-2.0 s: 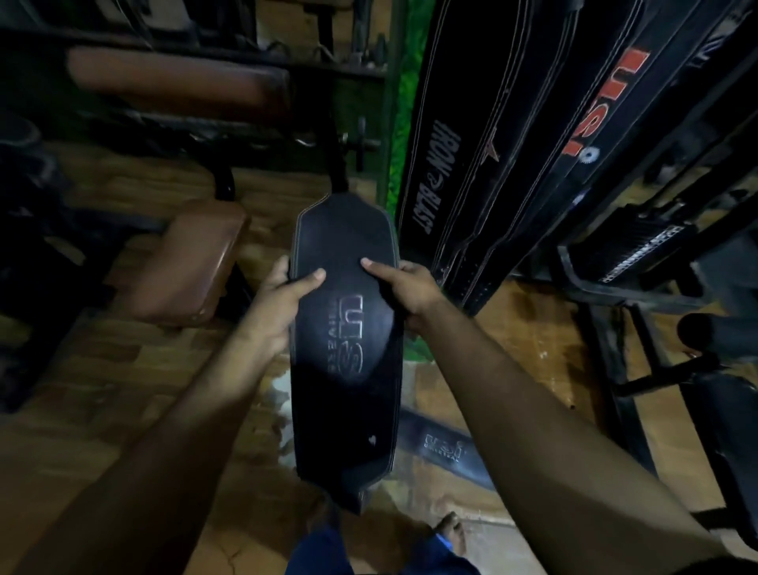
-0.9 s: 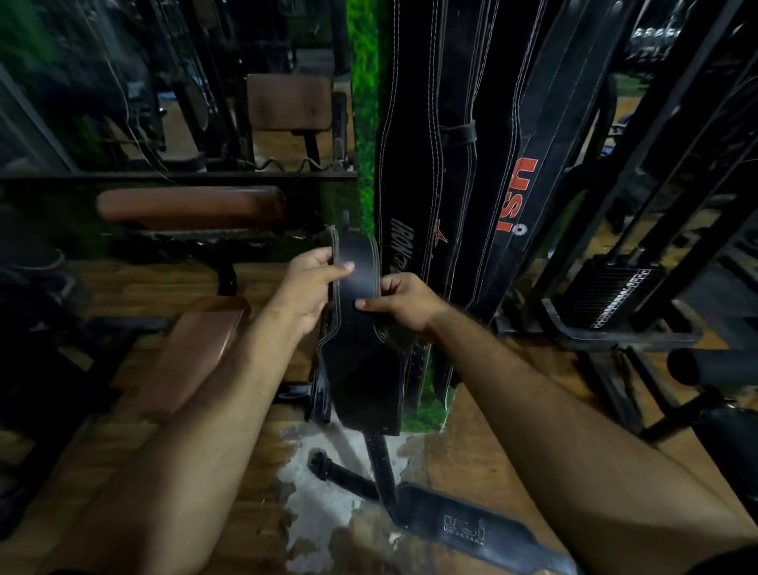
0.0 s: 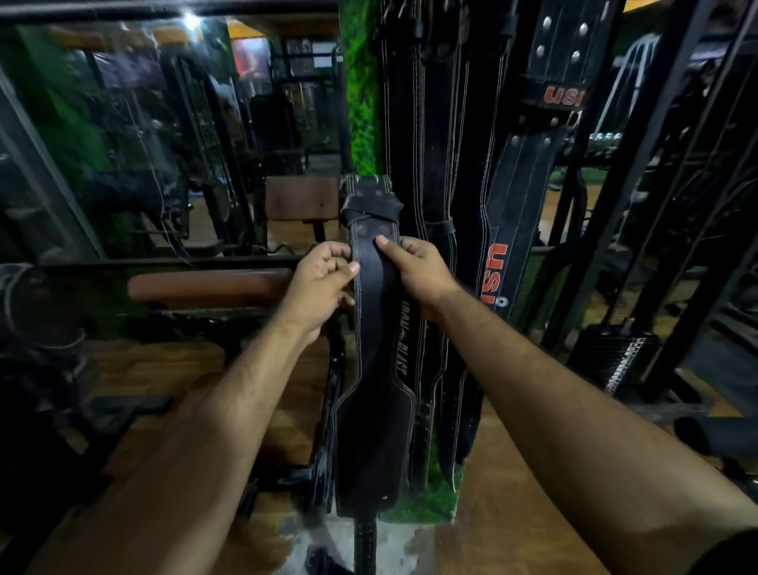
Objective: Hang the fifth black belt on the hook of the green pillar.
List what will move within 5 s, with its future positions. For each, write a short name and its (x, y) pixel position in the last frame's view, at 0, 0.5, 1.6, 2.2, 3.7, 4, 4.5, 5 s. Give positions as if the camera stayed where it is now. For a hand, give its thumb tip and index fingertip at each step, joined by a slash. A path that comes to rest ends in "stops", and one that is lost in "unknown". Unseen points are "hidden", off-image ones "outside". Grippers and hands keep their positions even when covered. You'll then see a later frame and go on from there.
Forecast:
black leather weightlifting belt: (374, 417) (366, 379) (440, 382) (411, 361) (368, 342) (376, 364) (364, 357) (350, 349)
left hand: (355, 266)/(357, 259) (343, 195)/(347, 203) (440, 303)/(422, 318) (407, 262)/(381, 276) (339, 124)/(349, 131) (345, 158)/(353, 163) (347, 161)/(357, 166) (322, 108)/(324, 117)
right hand: (377, 241)/(386, 262) (355, 176)/(351, 181) (444, 160)/(434, 164) (415, 141)/(412, 148) (336, 225)/(340, 217) (352, 313)/(369, 310) (375, 155)/(370, 164) (339, 124)/(365, 113)

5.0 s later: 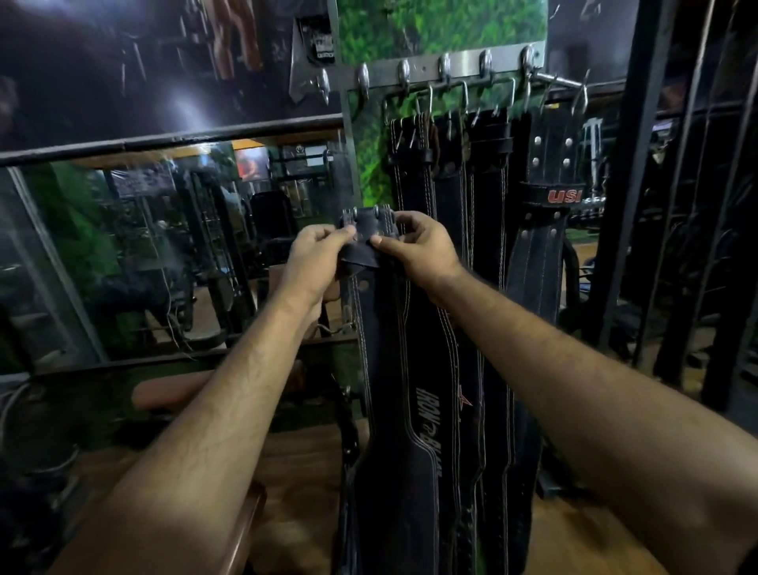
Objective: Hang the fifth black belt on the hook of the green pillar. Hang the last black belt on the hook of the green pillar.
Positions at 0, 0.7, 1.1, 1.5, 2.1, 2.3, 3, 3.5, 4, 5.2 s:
black leather weightlifting belt: (394, 468) (408, 423) (370, 383) (343, 371) (364, 383) (366, 388) (360, 383) (375, 396) (380, 433) (386, 519)
left hand: (348, 227)/(350, 234) (339, 183)/(349, 182) (311, 102)/(326, 116) (311, 103)/(317, 118) (338, 180)/(341, 204) (344, 220)/(348, 229) (354, 350)/(347, 357) (372, 456)/(365, 442) (384, 506)/(373, 489) outside
right hand: (365, 240)/(384, 224) (363, 190)/(374, 199) (340, 108)/(357, 138) (332, 115)/(337, 148) (343, 220)/(341, 230) (343, 258)/(346, 271) (359, 360)/(362, 356) (384, 452)/(385, 437) (391, 504)/(394, 491) outside

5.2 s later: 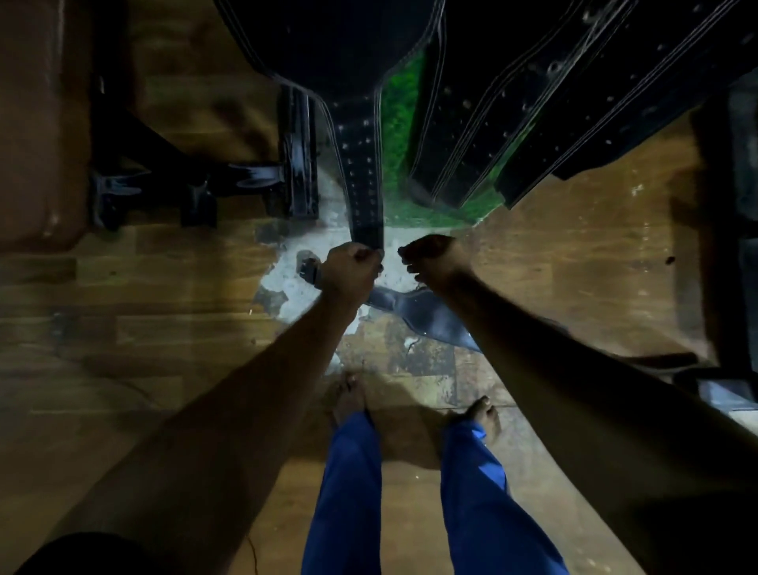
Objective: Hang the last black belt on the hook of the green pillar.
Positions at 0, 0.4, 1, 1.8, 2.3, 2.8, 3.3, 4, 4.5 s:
black leather weightlifting belt with double loops: (441, 320) (441, 320) (427, 314) outside hidden hidden hidden hidden hidden
right hand: (394, 251)/(401, 263) (391, 296)/(393, 299) (377, 302)/(384, 303) (389, 280)/(434, 300) (509, 279)/(716, 394) unknown

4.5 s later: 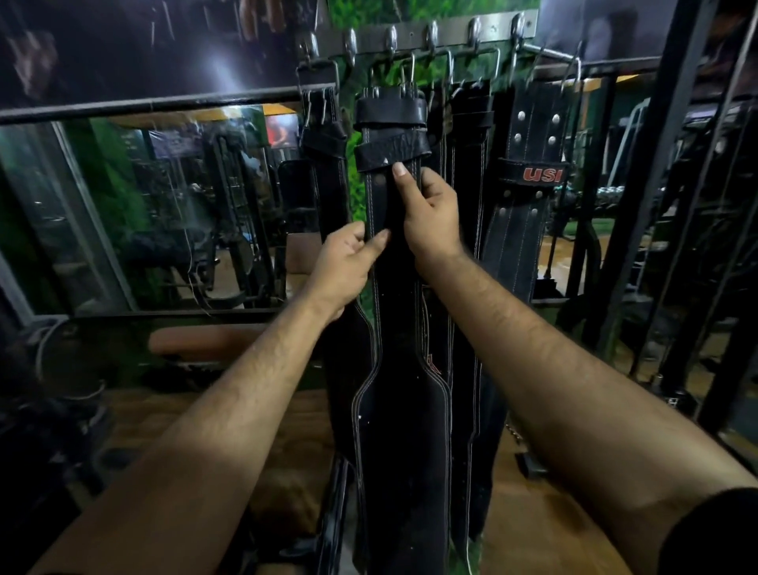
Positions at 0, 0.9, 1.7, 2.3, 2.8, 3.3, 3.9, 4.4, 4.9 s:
black leather weightlifting belt with double loops: (403, 433) (378, 432) (353, 463) (380, 460) (382, 460) (406, 467) (410, 428) (374, 408) (361, 390)
left hand: (394, 229)/(379, 247) (371, 299)/(378, 293) (356, 240)/(363, 249) (339, 248)/(347, 254) (367, 260)/(379, 255) (378, 273)/(386, 252) (347, 166)/(358, 192) (352, 172)/(361, 178) (345, 161)/(352, 154)
right hand: (395, 171)/(402, 198) (371, 214)/(380, 249) (343, 378)/(348, 374) (351, 409)/(365, 396) (392, 247)/(388, 258) (396, 228)/(403, 234) (363, 204)/(378, 204) (369, 193)/(387, 179) (372, 178)/(372, 167)

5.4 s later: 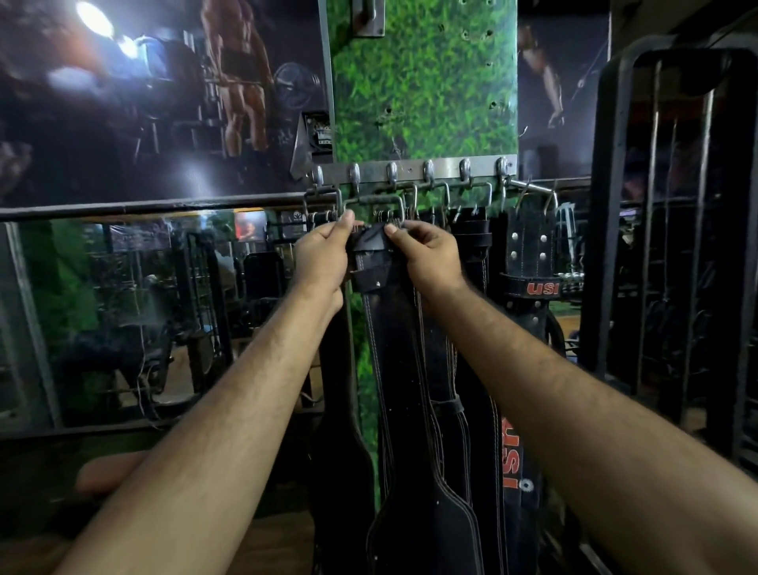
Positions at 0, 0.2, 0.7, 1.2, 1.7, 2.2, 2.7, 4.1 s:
black leather weightlifting belt with double loops: (420, 510) (421, 487) (382, 461) (381, 456) (393, 468) (382, 504) (383, 507) (386, 539)
left hand: (354, 213)/(365, 225) (358, 202)/(372, 208) (354, 193)/(352, 203) (345, 191)/(339, 203) (357, 237)/(358, 244) (367, 330)/(371, 331) (375, 426)/(355, 451) outside
right hand: (387, 231)/(390, 234) (383, 194)/(387, 212) (378, 186)/(385, 205) (370, 191)/(383, 206) (371, 238)/(375, 252) (370, 342)/(388, 367) (384, 462)/(388, 461) outside

